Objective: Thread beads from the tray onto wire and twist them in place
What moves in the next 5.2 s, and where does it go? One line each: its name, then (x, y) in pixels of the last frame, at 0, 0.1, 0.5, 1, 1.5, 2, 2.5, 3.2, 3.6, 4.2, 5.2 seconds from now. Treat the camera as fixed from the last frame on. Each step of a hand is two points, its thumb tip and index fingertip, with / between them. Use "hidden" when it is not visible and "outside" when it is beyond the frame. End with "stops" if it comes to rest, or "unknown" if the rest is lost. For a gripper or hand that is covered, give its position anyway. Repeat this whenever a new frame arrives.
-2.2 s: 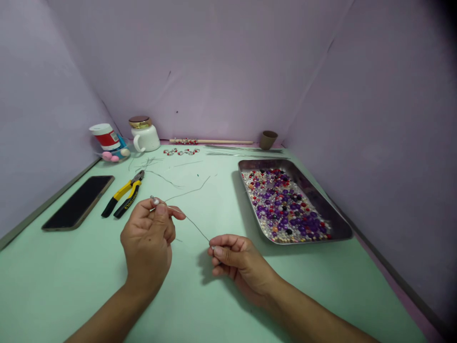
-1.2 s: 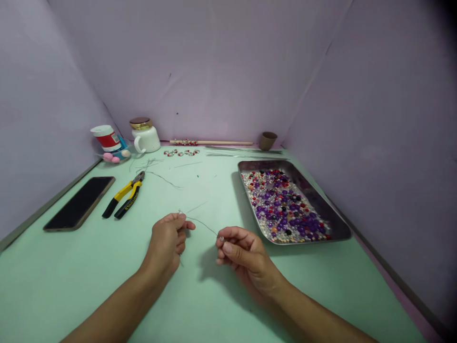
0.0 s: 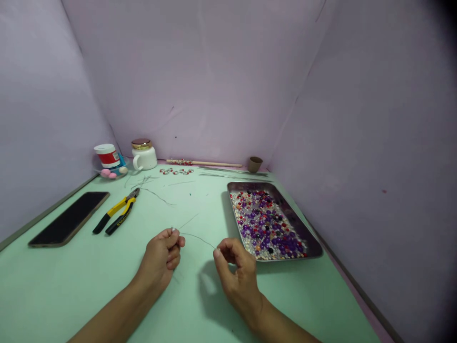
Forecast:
thin wire with white pearl bead: (183, 233) (183, 233) (184, 236) (180, 233) (177, 232) (178, 232) (173, 228) (174, 231) (177, 230) (175, 230) (171, 227)
left hand: (182, 232)/(176, 238) (182, 232)/(176, 238) (183, 232)/(176, 240) (180, 231)/(173, 235) (177, 228)/(171, 236) (178, 229)/(172, 235) (173, 226)/(167, 234) (174, 225)/(170, 235) (176, 226)/(172, 234) (173, 227)/(169, 235) (171, 225)/(166, 232)
right hand: (218, 253)/(218, 255) (218, 252)/(218, 256) (219, 248)/(225, 267) (202, 270)/(216, 274) (211, 263)/(210, 263) (214, 251)/(219, 281) (209, 261)/(211, 254) (212, 259)/(211, 261) (216, 248)/(223, 274) (212, 259)/(211, 255) (209, 260)/(211, 251)

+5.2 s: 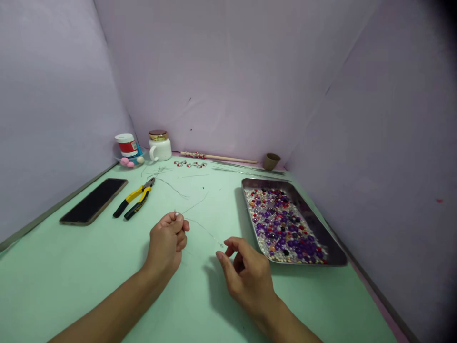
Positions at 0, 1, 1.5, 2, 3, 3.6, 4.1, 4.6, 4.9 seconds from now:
thin wire with white pearl bead: (186, 218) (191, 221) (190, 221) (193, 225) (199, 231) (209, 240) (217, 260) stops
left hand: (186, 216)/(181, 222) (192, 219)/(186, 224) (191, 220)/(185, 225) (194, 221)/(189, 227) (199, 229)/(195, 234) (208, 242)/(199, 245) (216, 255)/(211, 256) (218, 256)/(212, 259) (220, 254)/(214, 259)
right hand: (224, 254)/(225, 246) (233, 240)/(227, 261) (229, 253)/(226, 254) (228, 245)/(233, 271) (218, 264)/(217, 246) (246, 272)/(242, 254) (227, 258)/(219, 255) (225, 266)/(217, 266) (224, 261)/(218, 266)

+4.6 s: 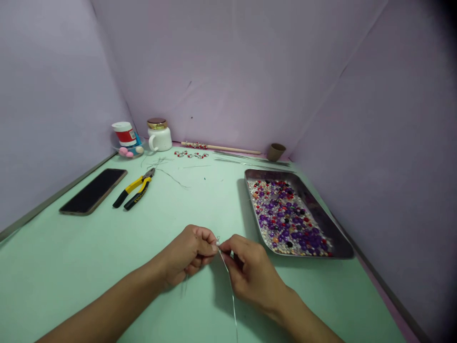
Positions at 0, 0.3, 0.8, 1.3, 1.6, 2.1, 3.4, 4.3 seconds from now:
thin wire with white pearl bead: (219, 251) (219, 252) (225, 246) (225, 246) (231, 248) (224, 246) (229, 262) (226, 255)
left hand: (220, 247)/(214, 249) (222, 245)/(216, 249) (226, 247)/(225, 253) (228, 244)/(225, 249) (230, 244)/(228, 250) (227, 240)/(220, 249) (220, 271)/(228, 281) (230, 249)/(224, 266)
right hand: (227, 256)/(218, 256) (226, 252)/(220, 257) (230, 250)/(224, 256) (223, 248)/(234, 258) (224, 249)/(233, 259) (220, 251)/(226, 262) (227, 255)/(234, 263) (225, 243)/(231, 252)

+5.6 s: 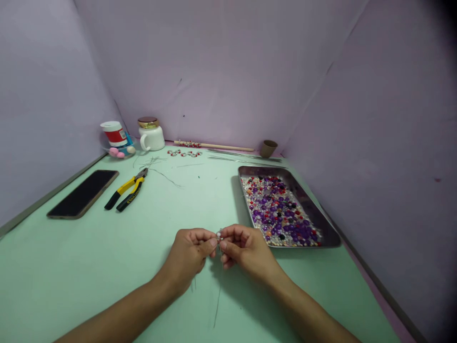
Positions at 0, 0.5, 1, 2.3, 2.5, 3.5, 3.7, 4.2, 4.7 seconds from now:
thin wire with white pearl bead: (218, 244) (219, 244) (216, 243) (215, 241) (215, 241) (218, 239) (215, 237) (220, 235) (216, 237)
right hand: (218, 242)/(219, 237) (217, 242)/(219, 238) (211, 253)/(214, 244) (259, 231)/(240, 233) (235, 216)/(230, 212) (222, 223)/(218, 227) (217, 229)/(214, 229) (220, 231)/(217, 232) (213, 240)/(214, 246)

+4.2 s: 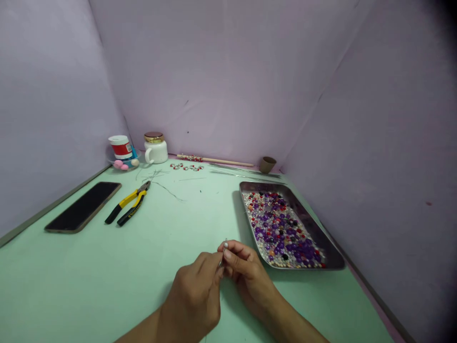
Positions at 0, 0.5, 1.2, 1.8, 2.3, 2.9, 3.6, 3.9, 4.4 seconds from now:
thin wire with white pearl bead: (224, 254) (219, 257) (176, 219) (220, 256) (222, 259) (218, 261) (218, 256) stops
left hand: (219, 275)/(231, 266) (221, 254)/(220, 252) (181, 215)/(177, 218) (220, 249)/(222, 249) (223, 253)/(218, 257) (218, 261)/(214, 267) (220, 255)/(217, 265) (219, 249)/(214, 258) (218, 248)/(204, 256)
right hand: (224, 251)/(220, 251) (216, 259)/(217, 266) (224, 277)/(222, 282) (219, 255)/(216, 253) (220, 256)/(223, 259) (218, 260)/(218, 268) (221, 259)/(219, 263) (218, 251)/(224, 265) (215, 258)/(222, 262)

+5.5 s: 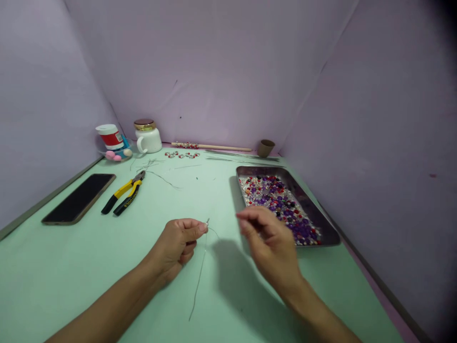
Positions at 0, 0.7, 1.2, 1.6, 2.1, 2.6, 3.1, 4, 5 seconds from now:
thin wire with white pearl bead: (207, 232) (222, 248) (219, 249) (219, 254) (219, 249) (222, 247) (219, 242) (216, 238) (221, 245)
left hand: (210, 226)/(201, 234) (224, 244)/(216, 252) (223, 250)/(214, 253) (221, 261)/(213, 266) (220, 253)/(212, 253) (221, 249)/(213, 251) (222, 246)/(213, 247) (218, 242)/(211, 246) (220, 261)/(220, 259)
right hand: (244, 221)/(238, 217) (221, 233)/(225, 245) (219, 239)/(226, 255) (220, 244)/(228, 263) (223, 236)/(218, 248) (222, 240)/(218, 242) (220, 246)/(217, 245) (216, 241)/(218, 240) (220, 234)/(223, 238)

